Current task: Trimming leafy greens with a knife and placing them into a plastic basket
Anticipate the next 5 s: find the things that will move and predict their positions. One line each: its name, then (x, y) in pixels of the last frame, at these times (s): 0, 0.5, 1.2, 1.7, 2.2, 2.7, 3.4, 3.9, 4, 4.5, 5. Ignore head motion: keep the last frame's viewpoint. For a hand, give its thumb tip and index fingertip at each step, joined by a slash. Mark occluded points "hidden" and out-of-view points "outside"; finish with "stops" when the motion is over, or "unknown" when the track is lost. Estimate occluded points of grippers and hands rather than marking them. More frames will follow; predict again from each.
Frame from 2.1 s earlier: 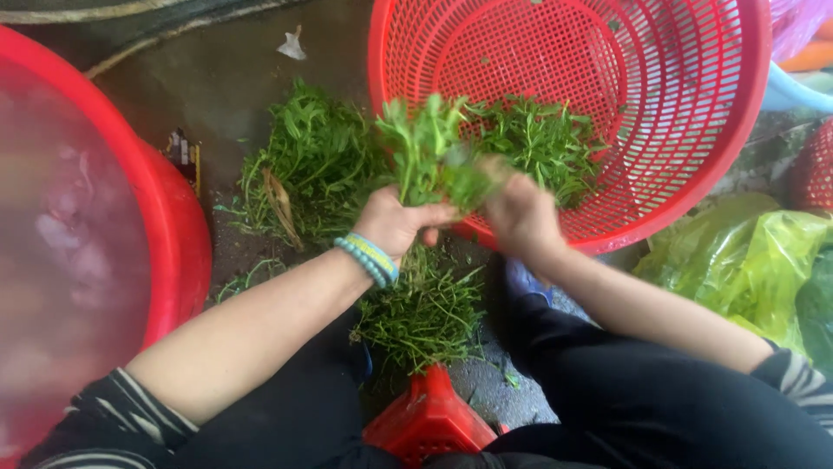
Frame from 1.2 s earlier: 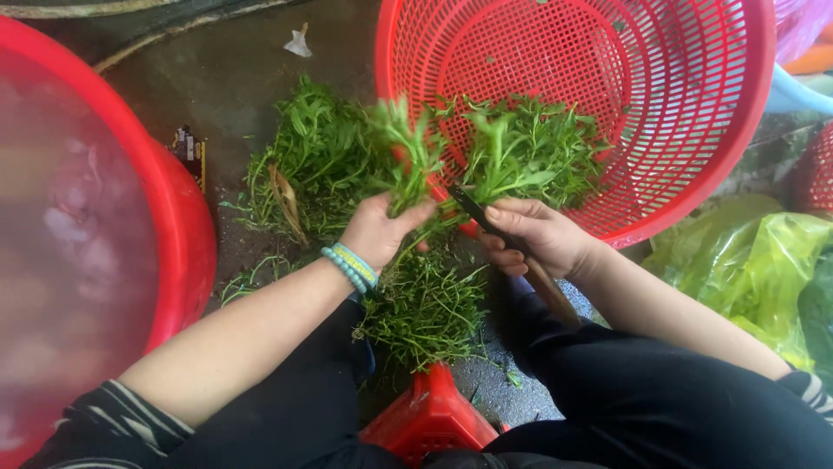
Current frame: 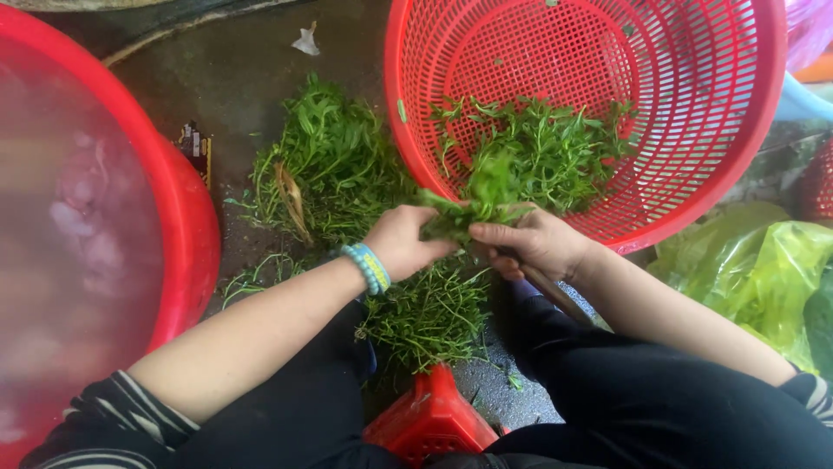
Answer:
wooden-handled knife: (536, 276) (539, 286) (587, 234) (547, 123) (654, 137) (651, 149) (654, 146) (648, 150) (663, 147) (631, 227) (601, 200)
bunch of leafy greens: (479, 206) (494, 211) (557, 131) hidden hidden hidden hidden hidden hidden hidden hidden
left hand: (457, 238)/(448, 229) (460, 256)/(465, 264) (432, 236)/(432, 218) (444, 233)/(433, 239) (475, 182)/(478, 176) (585, 146)/(575, 127) (582, 150)/(569, 129) (575, 153)/(564, 131) (566, 150)/(554, 127) (503, 139)/(506, 125) (520, 154)/(522, 147)
right hand: (469, 231)/(479, 245) (467, 217)/(486, 233) (543, 157)/(542, 169) (536, 153)/(552, 122) (608, 141)/(615, 119) (603, 148)/(615, 125) (611, 134)/(632, 117) (605, 136)/(625, 112) (614, 134)/(634, 110) (560, 200)/(551, 190) (573, 159)/(574, 151)

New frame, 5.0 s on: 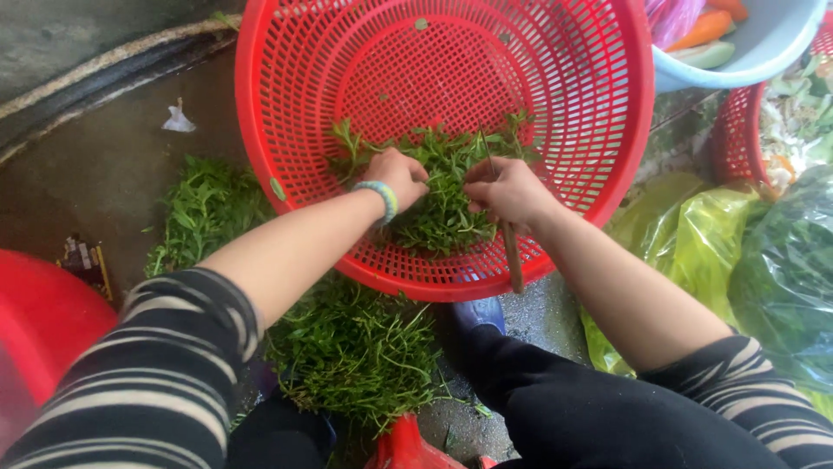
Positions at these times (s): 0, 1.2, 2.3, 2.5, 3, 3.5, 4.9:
wooden-handled knife: (506, 224) (502, 183) (471, 141) (521, 170) hidden hidden (517, 165)
left hand: (425, 186)/(427, 176) (436, 172)/(421, 149) (440, 158)/(435, 113) (444, 181)/(440, 150) (391, 418)/(396, 362) (379, 241)/(390, 245) (462, 133)/(453, 140)
right hand: (468, 190)/(470, 180) (458, 175)/(462, 134) (455, 155)/(455, 151) (496, 117)/(489, 123) (460, 226)/(435, 224) (454, 233)/(435, 232) (469, 168)/(473, 131)

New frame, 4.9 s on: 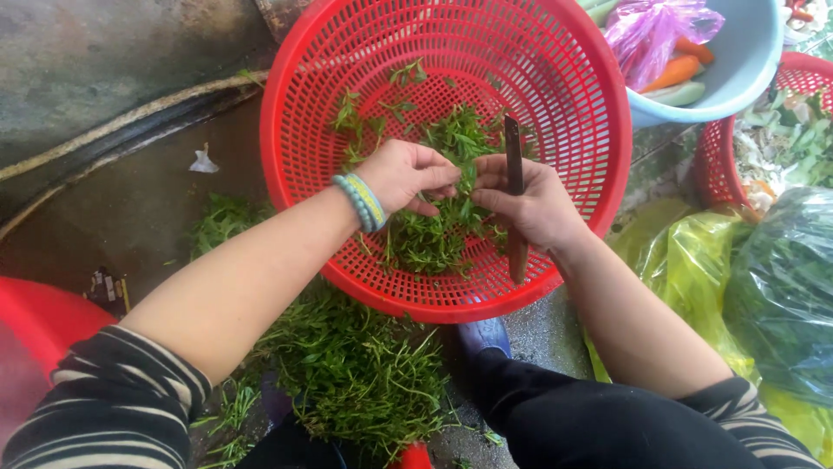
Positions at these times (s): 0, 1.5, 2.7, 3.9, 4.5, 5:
wooden-handled knife: (515, 195) (435, 224) (347, 301) (422, 182) (361, 256) (344, 286)
bunch of leafy greens: hidden (225, 255) (252, 289) (318, 269) (295, 261) (293, 286)
left hand: (466, 169)/(458, 175) (230, 303)/(209, 289) (280, 320)/(278, 306) (336, 293)/(331, 279) (330, 267)/(324, 256) (325, 289)/(319, 281)
right hand: (474, 199)/(476, 167) (428, 246)/(421, 216) (306, 304)/(312, 300) (412, 200)/(416, 174) (344, 274)/(335, 262) (341, 305)/(329, 286)

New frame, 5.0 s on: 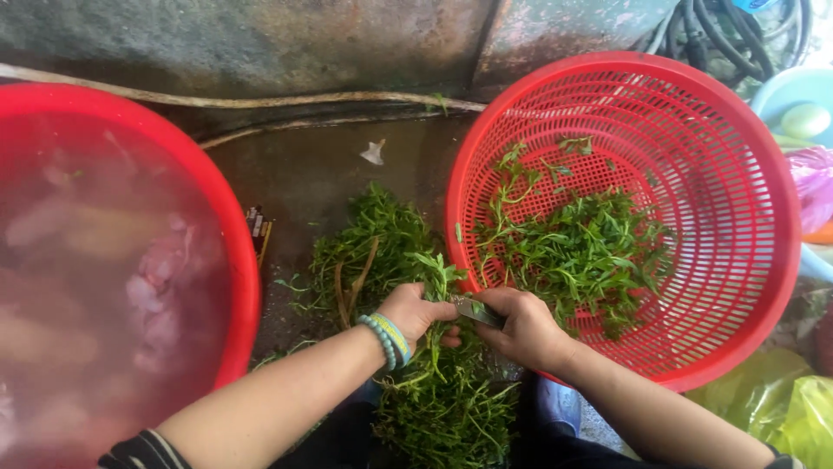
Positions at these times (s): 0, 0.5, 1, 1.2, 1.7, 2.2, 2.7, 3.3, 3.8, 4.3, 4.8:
wooden-handled knife: (482, 313) (520, 296) (559, 297) (581, 297) (615, 323) (615, 311) (619, 275) (661, 322) (600, 328) (603, 331) (598, 344)
bunch of leafy greens: (433, 293) (472, 285) (518, 275) (528, 272) (536, 288) (537, 290) (536, 290) (542, 248) (561, 244) (577, 253) (564, 274)
left hand: (465, 308)/(455, 298) (505, 302)/(493, 293) (551, 299)/(537, 290) (556, 296)/(548, 286) (563, 321)/(547, 308) (561, 324)/(548, 313) (564, 319)/(550, 305) (545, 288)/(543, 272) (546, 292)/(532, 281) (545, 263)/(538, 263) (547, 307)/(535, 294)
right hand: (474, 328)/(467, 307) (503, 305)/(502, 308) (545, 303)/(548, 309) (566, 300)/(562, 305) (590, 290)/(574, 284) (590, 297)/(578, 294) (601, 281)/(611, 294) (679, 266)/(589, 273) (582, 293)/(559, 274) (582, 289)/(563, 286) (569, 310)/(556, 304)

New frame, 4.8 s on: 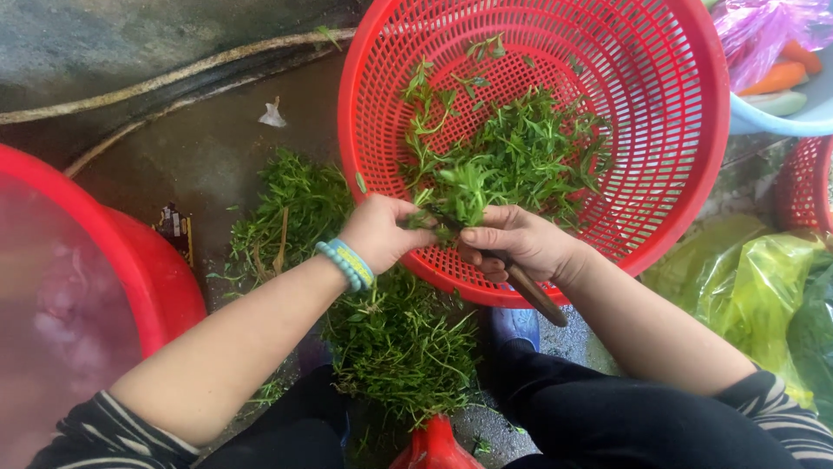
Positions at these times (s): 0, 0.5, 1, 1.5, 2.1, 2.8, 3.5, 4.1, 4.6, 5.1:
wooden-handled knife: (501, 263) (513, 258) (489, 253) (484, 258) (481, 260) (450, 272) (444, 286) (457, 287) (488, 264) (487, 261)
bunch of leafy greens: (458, 199) (498, 158) hidden hidden hidden hidden hidden hidden hidden hidden
small bunch of leafy greens: hidden hidden hidden (269, 184) (258, 169) (403, 216) (392, 225) (409, 218) (467, 170) hidden
left hand: (448, 238)/(439, 226) (443, 281)/(435, 284) (312, 266)/(307, 252) (273, 234)/(258, 221) (271, 199)/(256, 195) (404, 248)/(395, 225) (353, 192)/(422, 218) (395, 257)/(403, 261) (425, 372)/(432, 352) (282, 249)/(273, 227)
right hand: (467, 236)/(454, 232) (481, 186)/(490, 210) (467, 191)/(462, 210) (461, 198)/(456, 217) (452, 202)/(451, 222) (423, 236)/(408, 229) (412, 256)/(398, 263) (421, 247)/(401, 250) (455, 197)/(462, 217) (463, 193)/(449, 216)

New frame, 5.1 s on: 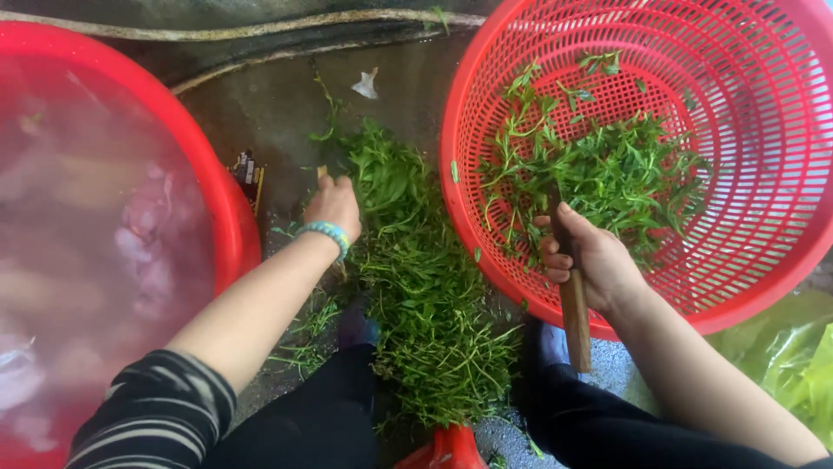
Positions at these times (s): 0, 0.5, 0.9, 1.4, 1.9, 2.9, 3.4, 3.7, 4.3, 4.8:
wooden-handled knife: (569, 278) (556, 285) (530, 276) (528, 282) (523, 230) (502, 250) (512, 243) (593, 181) (596, 194) (563, 272)
long leafy sprig: (357, 172) (343, 128) (472, 211) (473, 229) (456, 257) (450, 277) (455, 279) (467, 266) (481, 250) (477, 233)
left hand: (351, 218)/(345, 194) (361, 166)/(356, 163) (464, 236)/(465, 227) (466, 243)/(467, 235) (464, 249)/(465, 244) (472, 257)/(474, 250) (486, 253)/(488, 250) (488, 238)/(487, 235) (488, 227)/(485, 211) (459, 191)/(454, 185)
right hand: (561, 203)/(537, 223) (541, 206)/(521, 227) (514, 240)/(485, 217) (501, 244)/(494, 223) (512, 242)/(515, 220) (505, 265)/(499, 239) (511, 261)/(505, 243) (567, 208)/(582, 169) (559, 207)/(555, 188) (521, 265)/(516, 260)

